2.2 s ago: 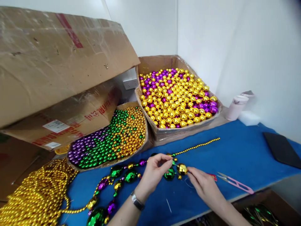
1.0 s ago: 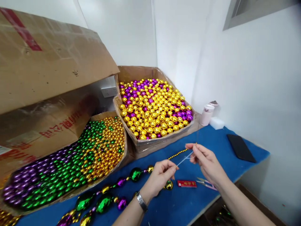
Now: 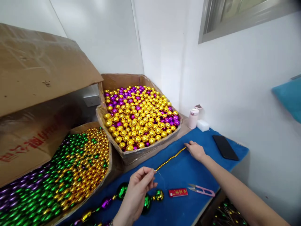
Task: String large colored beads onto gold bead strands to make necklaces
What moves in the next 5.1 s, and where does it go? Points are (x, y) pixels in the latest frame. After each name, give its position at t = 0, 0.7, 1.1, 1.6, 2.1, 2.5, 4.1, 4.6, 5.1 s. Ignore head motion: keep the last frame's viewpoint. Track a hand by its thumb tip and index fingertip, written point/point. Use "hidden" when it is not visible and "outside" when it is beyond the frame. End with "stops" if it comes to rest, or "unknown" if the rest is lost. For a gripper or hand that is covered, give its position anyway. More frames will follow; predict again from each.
necklace of large colored beads and gold strand: (115, 204) outside outside outside outside hidden hidden hidden hidden
long beading needle: (199, 159) (199, 174) stops
left hand: (153, 170)/(154, 175) (136, 175)/(136, 180) (134, 208)/(137, 215) (122, 223)/outside (125, 214)/(127, 224) (115, 202)/(119, 207) (20, 125)/(11, 146) (77, 172)/(77, 182) (120, 199)/(119, 209)
right hand: (187, 150)/(187, 146) (164, 179)/(151, 172) (130, 208)/(123, 202) (126, 216)/(127, 214) (81, 200)/(87, 213) (44, 174)/(48, 198) unknown

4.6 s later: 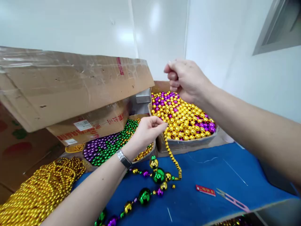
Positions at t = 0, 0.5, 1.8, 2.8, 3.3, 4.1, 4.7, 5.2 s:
necklace of large colored beads and gold strand: (146, 183) (160, 183) (143, 187) (144, 187) (144, 189) (142, 190) (141, 189) (147, 184)
left hand: (169, 125)/(167, 130) (182, 147)/(178, 153) (160, 153)/(163, 152) (164, 158)/(164, 143) (164, 161)/(166, 146) (150, 161)/(150, 168) (148, 157)/(150, 163) (144, 153)/(146, 161)
right hand: (167, 65)/(168, 71) (131, 120)/(136, 126) (198, 172)/(197, 176) (173, 160)/(174, 167) (171, 156)/(166, 159) (171, 166)/(169, 173) (185, 149)/(182, 154) (178, 137)/(180, 144)

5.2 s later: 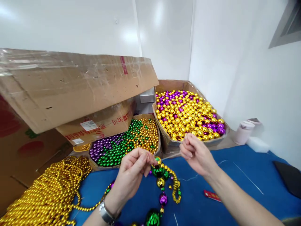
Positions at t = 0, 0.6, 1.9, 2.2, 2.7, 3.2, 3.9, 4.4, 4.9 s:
necklace of large colored beads and gold strand: (153, 191) (147, 189) (147, 188) (150, 190) (146, 191) (147, 195) (139, 193) (137, 192) (135, 191)
left hand: (150, 158)/(152, 167) (151, 149)/(153, 155) (150, 147)/(150, 149) (155, 148)/(156, 152) (168, 154)/(165, 161) (166, 156)/(165, 163) (166, 173)/(166, 179) (158, 169)/(159, 176) (160, 172)/(159, 172)
right hand: (186, 141)/(188, 149) (167, 158)/(170, 161) (168, 161)/(167, 153) (168, 163)/(166, 163) (170, 156)/(166, 156) (171, 196)/(167, 178) (168, 171)/(166, 172) (173, 165)/(172, 171) (164, 169)/(164, 173)

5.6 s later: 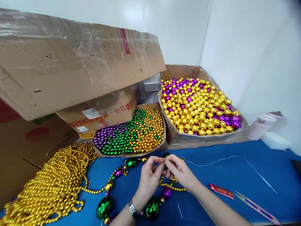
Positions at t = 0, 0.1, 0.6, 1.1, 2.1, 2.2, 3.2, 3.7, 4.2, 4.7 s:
necklace of large colored beads and gold strand: (137, 182) (137, 182) (137, 183) (138, 182) (146, 180) (146, 181) (147, 179) (144, 178) (140, 183) (138, 190)
left hand: (164, 164)/(163, 164) (163, 165)/(162, 167) (160, 172)/(168, 167) (164, 171)/(165, 176) (139, 162)/(138, 168) (138, 162)/(140, 166) (166, 159)/(169, 165) (165, 160)/(167, 166) (164, 162)/(166, 168) (162, 162)/(164, 168)
right hand: (167, 160)/(166, 165) (167, 159)/(166, 163) (168, 167)/(169, 173) (171, 163)/(171, 169) (186, 161)/(189, 169) (186, 164)/(186, 171) (173, 165)/(169, 163) (172, 167)/(168, 166) (169, 166)/(166, 170) (164, 175)/(163, 174)

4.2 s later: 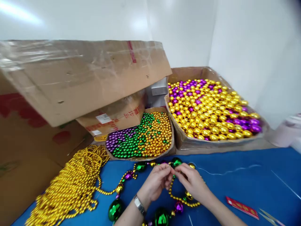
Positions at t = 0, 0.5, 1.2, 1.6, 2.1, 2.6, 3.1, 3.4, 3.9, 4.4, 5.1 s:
necklace of large colored beads and gold strand: (148, 188) (146, 196) (146, 191) (146, 189) (151, 187) (155, 187) (156, 187) (156, 185) (164, 182) (171, 176) (167, 180)
pink thread snips: (275, 220) (275, 220) (275, 220) (275, 220) (275, 220) (275, 220) (275, 220) (275, 220) (275, 220) (287, 212) (216, 170)
left hand: (172, 168)/(174, 175) (169, 168)/(172, 175) (169, 166)/(172, 172) (168, 165)/(169, 171) (164, 163)/(163, 170) (168, 169)/(168, 179) (181, 168)/(184, 171) (194, 180)/(193, 171) (194, 173)/(199, 169) (191, 164)/(189, 157) (196, 177)/(196, 164)
right hand: (177, 173)/(174, 176) (172, 181)/(172, 181) (174, 177)/(174, 181) (187, 169)/(185, 175) (214, 167)/(213, 171) (209, 169)/(209, 174) (185, 168)/(186, 176) (184, 154)/(184, 163) (207, 132)/(206, 138) (261, 193)/(251, 185) (212, 176)/(207, 176)

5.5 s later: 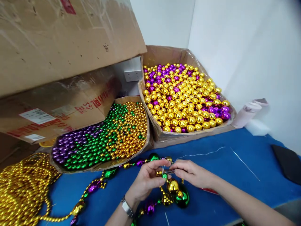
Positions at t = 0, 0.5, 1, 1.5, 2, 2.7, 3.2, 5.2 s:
necklace of large colored beads and gold strand: (134, 191) (132, 190) (137, 189) (134, 197) (132, 196) (132, 196) (120, 200) hidden
pink thread snips: (178, 171) (175, 170) (212, 168) (215, 167) stops
red lighter: (210, 190) (210, 190) (210, 190) (205, 176) (178, 171) (181, 169) (212, 174) (212, 174)
left hand: (166, 182)/(168, 163) (166, 180)/(167, 162) (150, 161)/(149, 143) (174, 190)/(174, 164) (173, 192)/(170, 159) (174, 189)/(171, 158) (168, 149)/(158, 128) unknown
right hand: (175, 172)/(169, 175) (171, 172)/(168, 175) (209, 169)/(204, 163) (203, 181)/(198, 178) (173, 176)/(177, 174) (179, 174)/(179, 169) (175, 183)/(172, 176) unknown

